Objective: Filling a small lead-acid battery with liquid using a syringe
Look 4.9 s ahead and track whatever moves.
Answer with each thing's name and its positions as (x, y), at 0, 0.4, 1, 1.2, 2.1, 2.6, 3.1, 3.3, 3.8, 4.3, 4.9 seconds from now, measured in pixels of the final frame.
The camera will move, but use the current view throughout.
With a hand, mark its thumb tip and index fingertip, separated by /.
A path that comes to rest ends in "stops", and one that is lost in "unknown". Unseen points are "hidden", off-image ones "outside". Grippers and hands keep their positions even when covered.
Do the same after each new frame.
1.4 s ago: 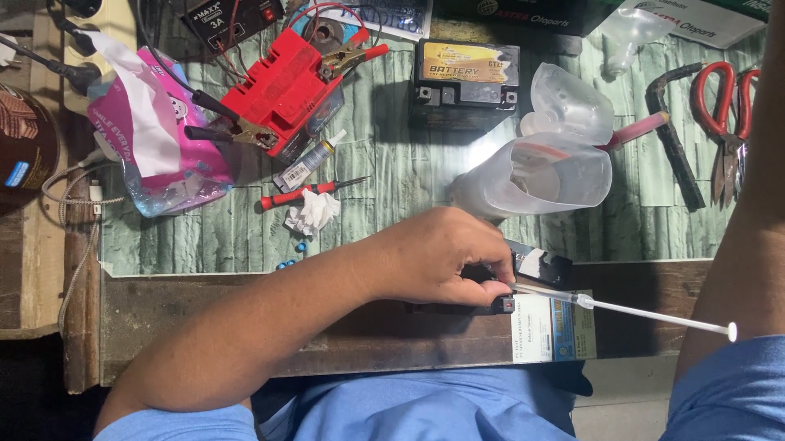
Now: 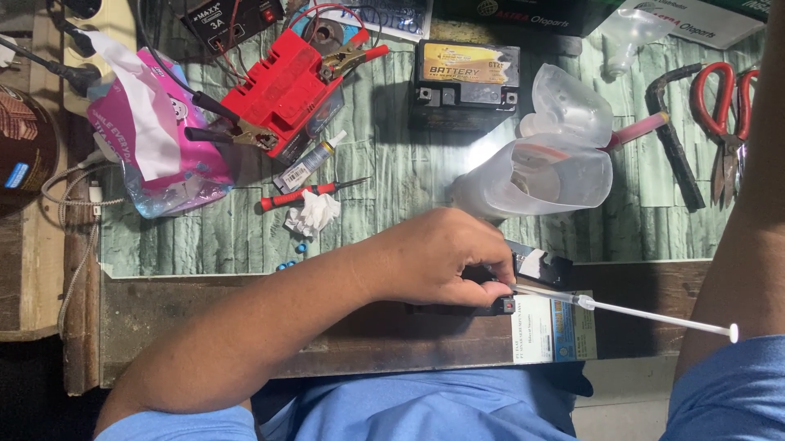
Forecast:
thin clear syringe with white plunger: (601, 305) (603, 305) (600, 296) (597, 292) (591, 297) (641, 299) outside (767, 166) (723, 177) (715, 175) (690, 171)
left hand: (509, 286)/(496, 282) (508, 287)/(499, 284) (505, 295)/(501, 289) (505, 294)/(501, 290) (502, 294)/(500, 290) (509, 312)/(482, 267) (483, 288)/(445, 266) (486, 288)/(447, 270) (496, 285)/(450, 271) stops

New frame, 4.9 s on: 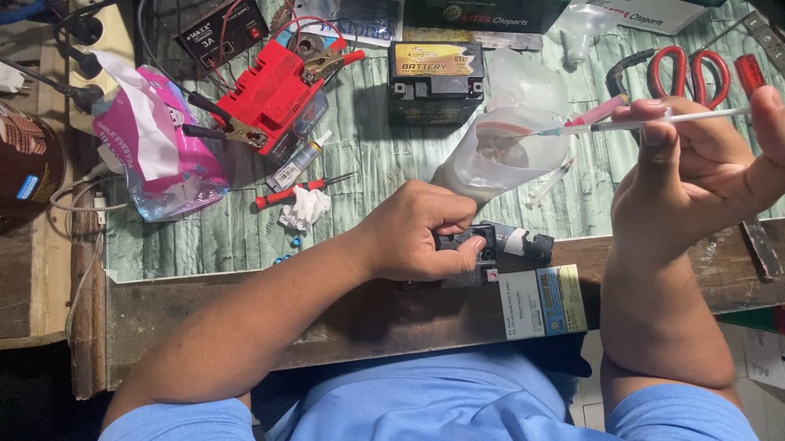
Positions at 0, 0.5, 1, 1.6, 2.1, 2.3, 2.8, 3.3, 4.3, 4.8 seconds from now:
thin clear syringe with white plunger: (638, 124) (614, 125) (641, 120) (686, 125) (623, 252) (586, 258) (534, 253) (537, 248) (546, 250) (551, 250)
left hand: (480, 245)/(435, 237) (480, 244)/(435, 236) (480, 243)/(434, 236) (480, 237)/(433, 235) (466, 217)/(436, 234) (469, 219)/(438, 234) (475, 229)/(446, 237) (490, 249)/(482, 238) (500, 254)/(520, 234) (497, 260)/(511, 231)
right hand: (658, 122)/(762, 99) (662, 115)/(705, 118) (688, 119)/(740, 112) (750, 138)/(767, 129) (662, 241)/(717, 247) (610, 253)/(663, 255) (553, 258)/(580, 243) (556, 252)/(586, 239) (572, 253)/(602, 246) (587, 251)/(641, 239)

